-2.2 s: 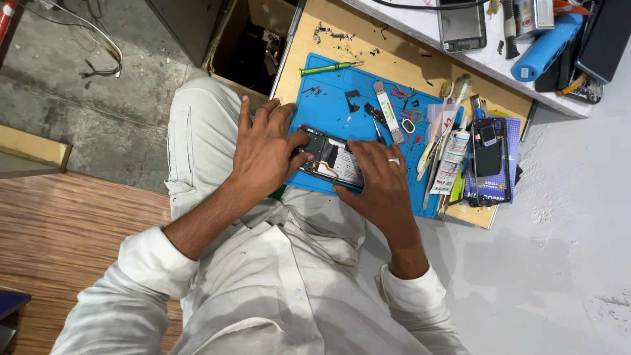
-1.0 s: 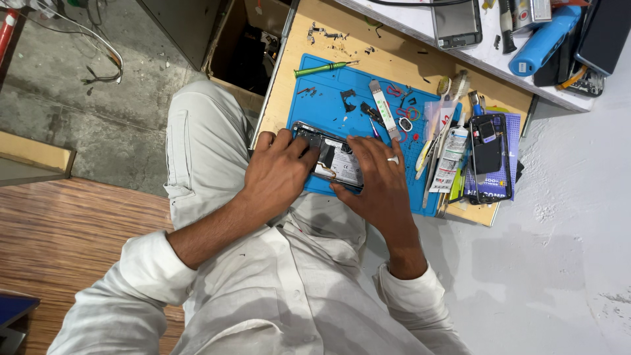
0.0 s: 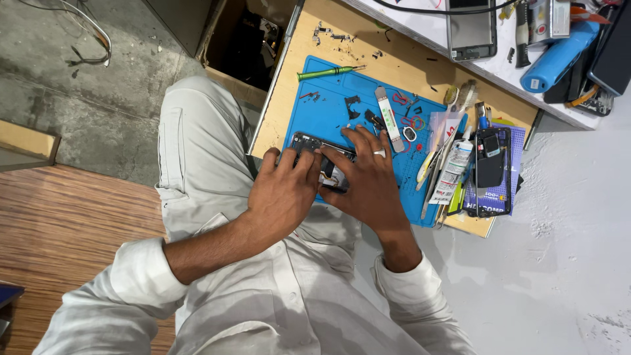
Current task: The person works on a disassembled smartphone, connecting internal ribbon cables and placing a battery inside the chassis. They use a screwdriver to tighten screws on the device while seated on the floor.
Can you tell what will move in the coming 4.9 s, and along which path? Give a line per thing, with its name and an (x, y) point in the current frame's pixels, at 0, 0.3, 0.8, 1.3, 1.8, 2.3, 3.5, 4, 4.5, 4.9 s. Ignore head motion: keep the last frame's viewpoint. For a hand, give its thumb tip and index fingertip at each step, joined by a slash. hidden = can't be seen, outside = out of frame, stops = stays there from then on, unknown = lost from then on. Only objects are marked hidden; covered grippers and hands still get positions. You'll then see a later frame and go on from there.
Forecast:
left hand: (309, 183)/(314, 149) (307, 186)/(311, 156) (305, 192)/(310, 157) (304, 188)/(310, 154) (307, 198)/(299, 168) (320, 205)/(312, 155) (325, 215)/(305, 162) (308, 193)/(307, 160) (295, 177)/(311, 161) (295, 173)/(306, 162)

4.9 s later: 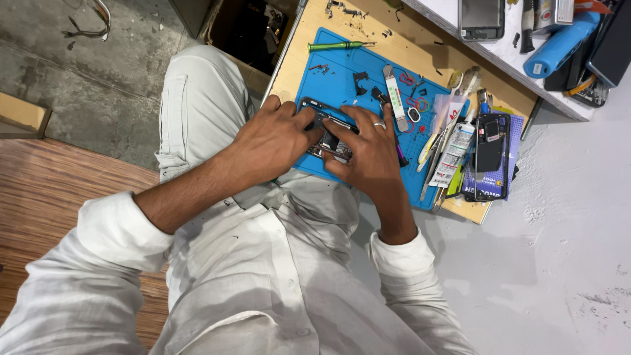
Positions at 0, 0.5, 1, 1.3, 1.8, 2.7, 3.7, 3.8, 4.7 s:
left hand: (301, 142)/(312, 133) (305, 144)/(313, 132) (307, 144)/(311, 136) (307, 144)/(313, 134) (307, 142)/(316, 134) (300, 143)/(317, 125) (288, 141)/(295, 123) (289, 155)/(290, 142) (304, 169)/(312, 124)
right hand: (326, 159)/(328, 124) (319, 155)/(326, 125) (318, 154)/(327, 125) (317, 153)/(327, 125) (318, 151)/(328, 124) (309, 145)/(331, 129) (311, 146)/(332, 129) (310, 144)/(330, 127) (304, 148)/(326, 126)

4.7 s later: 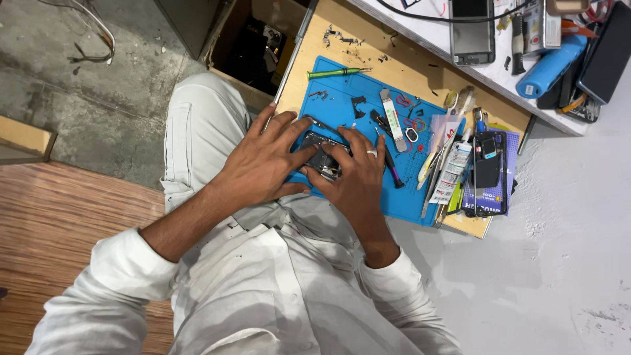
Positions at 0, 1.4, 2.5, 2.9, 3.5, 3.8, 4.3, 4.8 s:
left hand: (304, 192)/(312, 147) (301, 168)/(310, 146) (306, 173)/(310, 150) (306, 172)/(310, 153) (308, 183)/(315, 151) (307, 186)/(315, 159) stops
right hand: (304, 170)/(325, 149) (318, 172)/(326, 145) (314, 176)/(325, 146) (313, 176)/(326, 147) (315, 180)/(341, 135) (316, 181)/(345, 134) (328, 190)/(371, 139) (385, 186)/(444, 143)

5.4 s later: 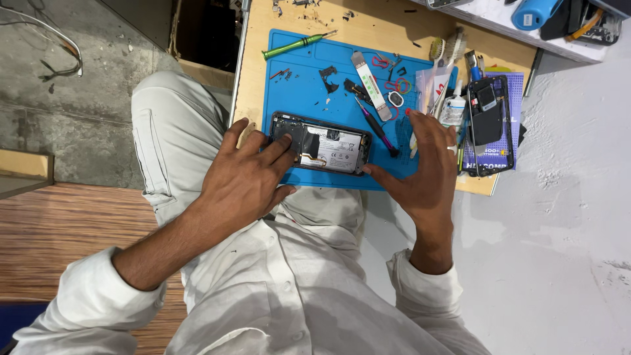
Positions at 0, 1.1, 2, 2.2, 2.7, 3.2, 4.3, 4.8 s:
disassembled smartphone: (319, 145) (318, 144) (317, 145) (316, 149) (314, 148) (315, 146) (325, 127) (316, 110)
green screwdriver: (296, 44) (296, 44) (285, 48) (300, 29) (337, 52) (305, 77) (373, 89) (356, 78)
left hand: (290, 191)/(286, 153) (294, 190)/(289, 153) (297, 191)/(289, 160) (296, 193)/(288, 161) (295, 192)/(286, 163) (297, 188)/(286, 155) (322, 173)/(314, 143) (313, 155)/(312, 131)
right hand: (365, 170)/(414, 115) (386, 116)/(388, 111) (299, 51)/(290, 43) (305, 42)/(303, 27) (333, 64)/(329, 22) (305, 85)/(299, 73) (360, 100)/(364, 89) (314, 83)/(319, 75)

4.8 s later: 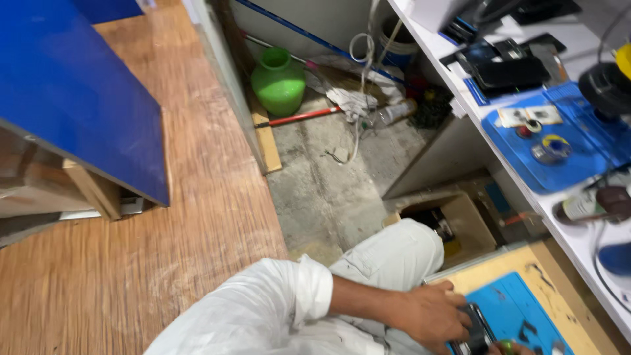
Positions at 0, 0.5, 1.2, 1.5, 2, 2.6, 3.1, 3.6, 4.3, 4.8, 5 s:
disassembled smartphone: (476, 333) (471, 338) (467, 330) (467, 331) (469, 336) (479, 346) (484, 354) outside (481, 352) stops
green screwdriver: (507, 347) (487, 331) (474, 324) (475, 324) (490, 328) (537, 351) outside stops
left hand: (443, 353)/(454, 338) (433, 346)/(450, 323) (430, 342)/(448, 319) (430, 342)/(449, 319) (430, 341)/(447, 319) (436, 346)/(451, 327) stops
right hand: (474, 314)/(479, 314) (476, 330)/(482, 327) (462, 324)/(467, 321) (463, 325)/(468, 321) (479, 328)/(487, 315) (526, 348)/outside (524, 354)/outside outside outside stops

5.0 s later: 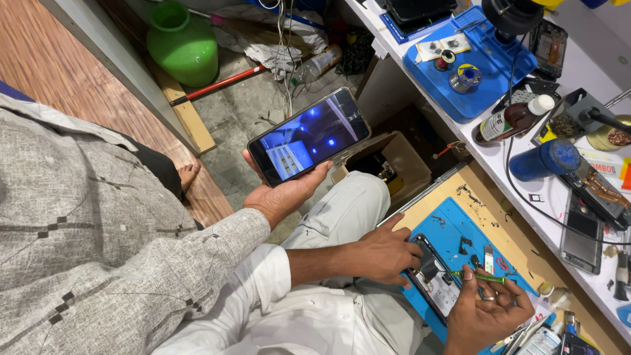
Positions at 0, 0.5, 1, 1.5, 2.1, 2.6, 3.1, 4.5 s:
disassembled smartphone: (438, 279) (437, 277) (437, 278) (439, 276) (438, 280) (437, 279) (434, 278) (428, 268)
green screwdriver: (478, 276) (477, 275) (478, 275) (478, 274) (478, 276) (475, 277) (474, 278) (454, 269)
right hand: (468, 273)/(504, 285) (468, 272)/(503, 283) (469, 272)/(505, 283) (470, 272)/(505, 284) (467, 272)/(503, 284) (468, 274)/(500, 286) (466, 275)/(499, 288) (447, 269)/(477, 275)

